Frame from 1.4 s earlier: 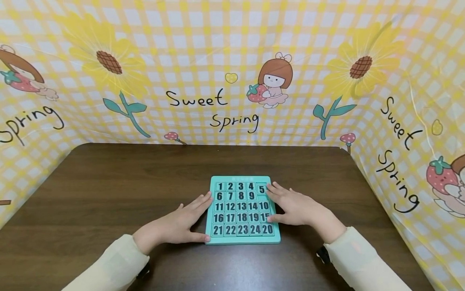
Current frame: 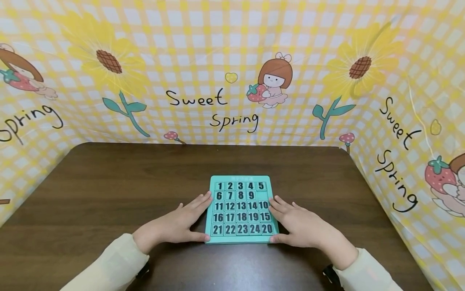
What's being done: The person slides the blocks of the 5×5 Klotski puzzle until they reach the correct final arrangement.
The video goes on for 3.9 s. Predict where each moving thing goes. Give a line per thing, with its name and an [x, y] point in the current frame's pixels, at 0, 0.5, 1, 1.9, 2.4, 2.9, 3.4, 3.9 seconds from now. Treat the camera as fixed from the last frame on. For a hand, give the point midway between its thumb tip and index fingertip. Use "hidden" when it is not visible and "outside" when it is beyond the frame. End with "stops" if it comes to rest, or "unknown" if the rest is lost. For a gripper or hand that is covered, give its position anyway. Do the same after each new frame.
teal number 10 tile: [264, 205] [263, 200] [262, 195] stops
teal number 15 tile: [265, 217] [265, 217] [265, 217] [265, 216] [264, 213] [263, 205] stops

